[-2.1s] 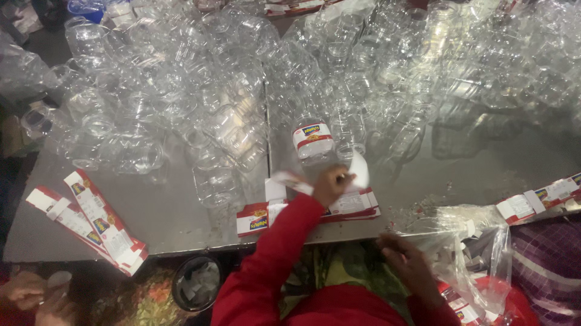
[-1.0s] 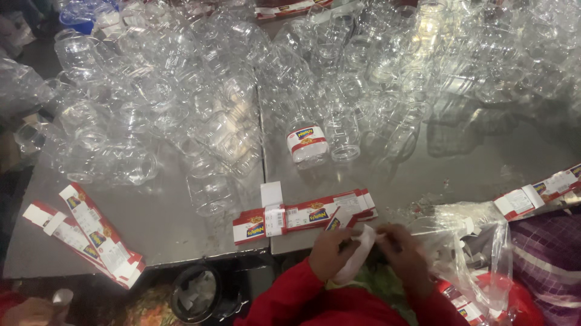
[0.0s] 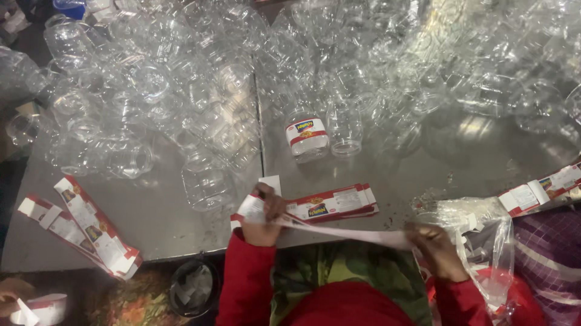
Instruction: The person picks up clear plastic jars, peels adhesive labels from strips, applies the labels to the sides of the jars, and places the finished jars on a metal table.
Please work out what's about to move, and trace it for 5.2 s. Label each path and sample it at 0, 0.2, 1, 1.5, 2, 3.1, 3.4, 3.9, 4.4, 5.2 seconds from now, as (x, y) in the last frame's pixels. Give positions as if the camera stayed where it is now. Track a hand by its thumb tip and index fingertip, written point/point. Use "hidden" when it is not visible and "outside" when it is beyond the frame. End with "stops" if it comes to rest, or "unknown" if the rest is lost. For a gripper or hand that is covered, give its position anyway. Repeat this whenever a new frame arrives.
clear plastic jar: hidden hidden hidden hidden hidden (315, 200) (329, 240) (343, 250) stops
red and white adhesive label: (331, 233) (357, 258) (355, 262) (350, 238) (403, 255) (456, 209) (423, 235) (369, 267) (355, 259) (349, 247)
left hand: (263, 195)/(275, 192) (351, 239)/(355, 238) (359, 242)/(365, 233) (342, 233)/(342, 217) (387, 254)/(396, 240) (327, 223)/(312, 195) (332, 230)/(320, 201) (330, 262)/(325, 256) (331, 260)/(321, 253) (323, 240)/(323, 218)
right hand: (403, 236)/(397, 230) (393, 233)/(386, 229) (370, 239)/(370, 230) (451, 221)/(457, 236) (465, 226)/(464, 221) (457, 223)/(454, 229) (433, 232)/(428, 230) (384, 262)/(386, 264) (373, 245)/(377, 247) (368, 248)/(360, 224)

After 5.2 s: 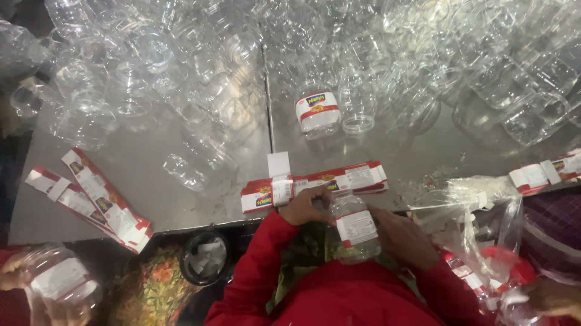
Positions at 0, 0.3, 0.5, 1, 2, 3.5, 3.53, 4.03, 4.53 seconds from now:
clear plastic jar: (354, 228) (360, 192) (342, 172) (363, 215) (329, 138) stops
red and white adhesive label: (358, 228) (367, 192) (350, 198) (368, 223) (327, 152) stops
red and white adhesive label: hidden hidden hidden hidden hidden (348, 206) (348, 207) (364, 217) (365, 242)
left hand: (332, 221)/(332, 198) (323, 194)/(324, 182) (325, 194)/(318, 184) (349, 218)/(339, 210) (351, 179)/(352, 168) (378, 225)/(378, 218) (377, 225)/(379, 217) (357, 198)/(353, 197) (358, 221)/(364, 217)
right hand: (379, 229)/(371, 205) (373, 227)/(373, 211) (381, 229)/(378, 215) (387, 216)/(389, 212) (401, 219)/(403, 210) (387, 223)/(386, 214) (388, 221)/(387, 213) (377, 241)/(375, 237) (395, 220)/(390, 218)

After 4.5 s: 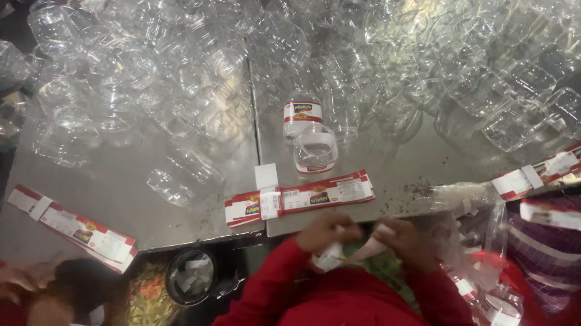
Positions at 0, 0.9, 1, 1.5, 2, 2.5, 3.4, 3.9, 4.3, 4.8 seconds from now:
clear plastic jar: (342, 114) (342, 114) (342, 114) (342, 114) (342, 114) (342, 114) (349, 241) (353, 244) (355, 240) (358, 231)
red and white adhesive label: (354, 254) (346, 238) (356, 240) (345, 231) (407, 246) (474, 221) (412, 246) (375, 253) (363, 253) (361, 233)
left hand: (347, 233)/(353, 228) (349, 225)/(351, 211) (354, 228)/(357, 214) (341, 221)/(343, 207) (393, 244)/(402, 229) (370, 162)/(355, 126) (346, 220)/(337, 203) (341, 249)/(333, 247) (349, 254)/(340, 245) (335, 227)/(331, 200)
right hand: (383, 230)/(378, 228) (418, 217)/(412, 214) (392, 222)/(391, 216) (444, 221)/(441, 222) (452, 221)/(455, 217) (444, 252)/(449, 232) (428, 241)/(425, 242) (390, 246)/(395, 245) (377, 240)/(382, 241) (379, 227)/(375, 219)

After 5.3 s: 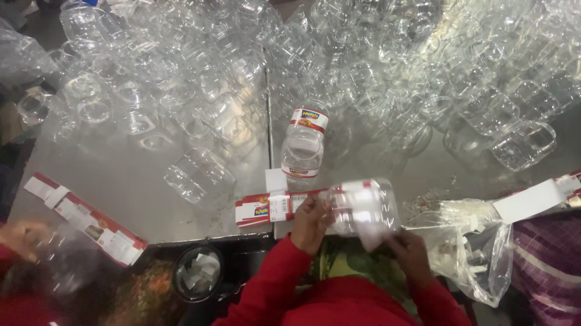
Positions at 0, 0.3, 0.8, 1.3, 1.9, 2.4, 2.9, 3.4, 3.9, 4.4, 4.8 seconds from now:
clear plastic jar: (361, 207) (354, 202) (364, 231) (346, 190) (358, 227) (361, 234) (364, 218) (369, 141) stops
red and white adhesive label: (368, 213) (363, 213) (366, 229) (353, 208) (363, 231) (361, 239) (368, 220) (371, 138) stops
red and white adhesive label: hidden hidden hidden hidden hidden hidden hidden hidden (337, 200) (366, 237) (354, 236)
left hand: (331, 205)/(331, 200) (339, 221)/(331, 203) (341, 229)/(333, 218) (319, 214)/(312, 200) (342, 232)/(329, 221) (347, 236)/(337, 222) (360, 219)/(357, 207) (346, 198)/(346, 188) (334, 207)/(330, 205) (382, 254)/(378, 248) (377, 245)/(377, 231)
right hand: (387, 236)/(380, 233) (386, 247)/(380, 236) (399, 233)/(399, 224) (378, 247)/(372, 235) (383, 238)/(380, 230) (377, 232)/(384, 230) (391, 223)/(390, 211) (396, 240)/(395, 226) (387, 248)/(385, 235) (421, 237)/(422, 220) (394, 235)/(397, 224)

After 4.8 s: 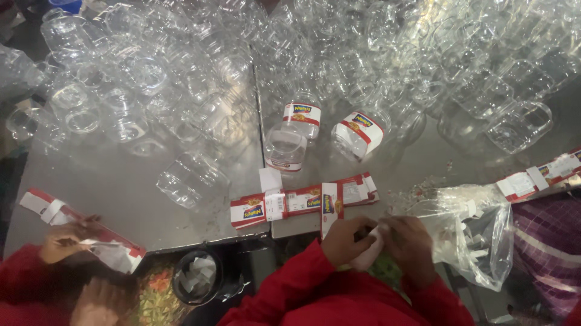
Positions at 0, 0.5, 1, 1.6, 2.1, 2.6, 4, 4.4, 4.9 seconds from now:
clear plastic jar: (191, 180) (191, 180) (191, 180) (191, 180) (191, 180) (191, 180) (205, 176) (342, 247) (349, 245)
red and white adhesive label: (350, 231) (344, 225) (364, 229) (355, 254) (354, 254) (355, 232) (507, 214) (428, 235) (370, 259)
left hand: (373, 239)/(372, 225) (366, 233)/(367, 225) (358, 219)/(355, 214) (345, 230)/(350, 225) (359, 233)/(366, 222) (348, 229)/(349, 214) (208, 172)/(204, 169) (338, 220)/(335, 212) (336, 255)/(327, 251)
right hand: (389, 228)/(392, 216) (375, 231)/(375, 223) (396, 223)/(392, 217) (386, 228)/(382, 229) (371, 228)/(371, 221) (492, 210)/(486, 208) (505, 222)/(502, 217) (440, 231)/(436, 228) (383, 252)/(391, 251)

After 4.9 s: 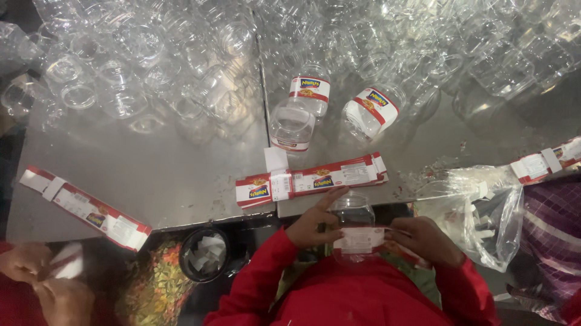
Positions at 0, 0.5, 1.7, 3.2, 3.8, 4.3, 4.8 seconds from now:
clear plastic jar: (291, 128) (291, 128) (291, 128) (285, 127) (305, 141) (352, 148) hidden
clear plastic jar: (373, 112) (373, 112) (373, 112) (373, 112) (352, 119) (375, 123) (422, 165)
clear plastic jar: (353, 228) (353, 229) (358, 208) (432, 139) (436, 139) (436, 139) (441, 127)
red and white adhesive label: (373, 109) (373, 109) (373, 109) (373, 109) (348, 121) (363, 144) (414, 162)
red and white adhesive label: (374, 242) (358, 241) (362, 215) (416, 140) (434, 148) (434, 148) (440, 133)
left hand: (340, 237)/(331, 234) (336, 238)/(330, 217) (341, 207)/(334, 196) (313, 134)/(301, 116) (324, 144)/(317, 140) (344, 122)/(329, 97) (326, 111)/(301, 86)
right hand: (387, 235)/(395, 235) (375, 226)/(374, 223) (383, 216)/(382, 207) (406, 132)/(431, 105) (358, 106)/(364, 90) (358, 129)/(359, 119) (436, 153)/(448, 120)

